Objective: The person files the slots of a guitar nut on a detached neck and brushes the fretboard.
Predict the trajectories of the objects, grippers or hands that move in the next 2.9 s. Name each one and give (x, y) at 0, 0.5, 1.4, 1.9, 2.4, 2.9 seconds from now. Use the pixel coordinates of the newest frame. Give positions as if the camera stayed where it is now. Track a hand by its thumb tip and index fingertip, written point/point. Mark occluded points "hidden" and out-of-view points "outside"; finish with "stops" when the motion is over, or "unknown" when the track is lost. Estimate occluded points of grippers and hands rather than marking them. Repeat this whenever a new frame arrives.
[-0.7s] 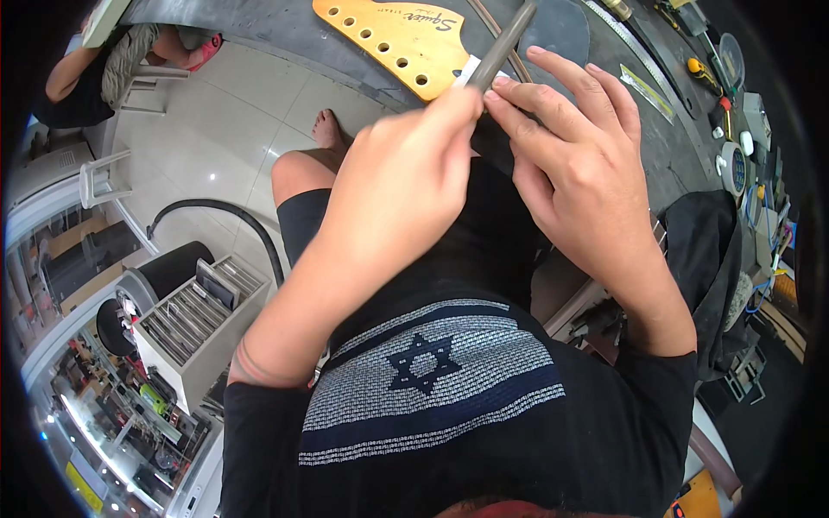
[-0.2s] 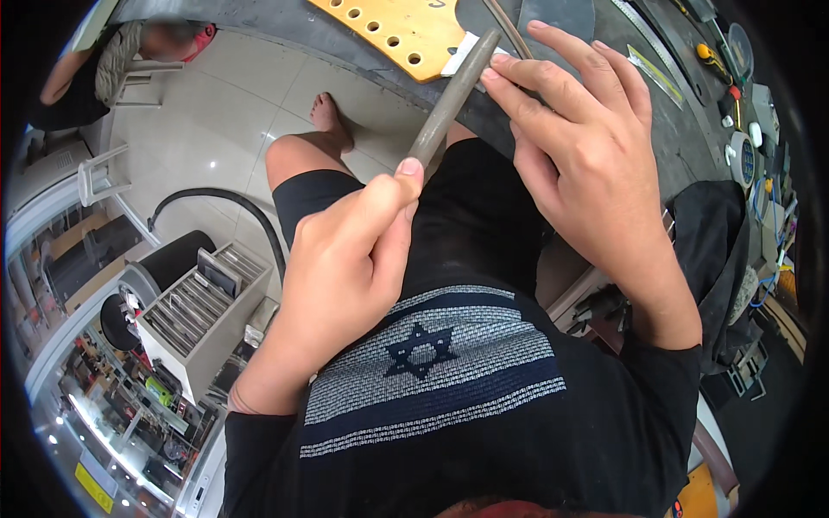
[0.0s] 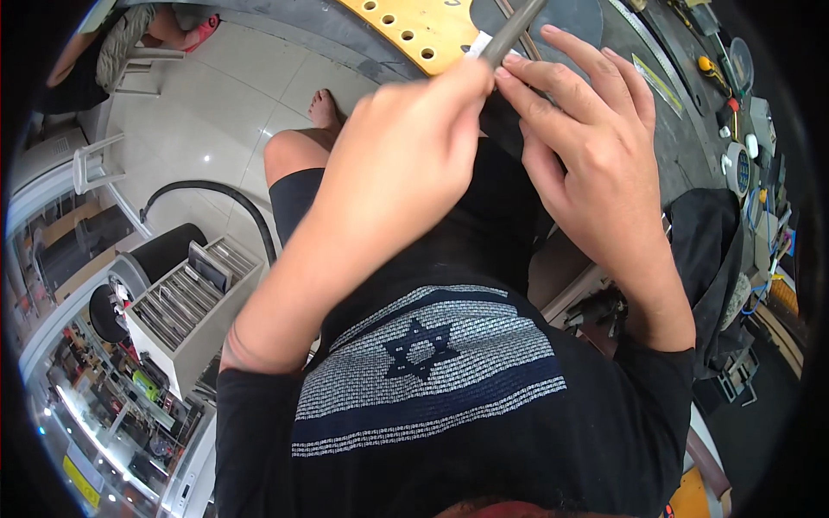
long grey metal file: (509, 34) (449, 107) (510, 26) (494, 45) (490, 67) (470, 91)
left hand: (454, 117)/(469, 99) (401, 203)/(419, 157) (469, 92)/(476, 80) (446, 127)/(451, 101) (423, 171)/(447, 129) (417, 190)/(436, 155)

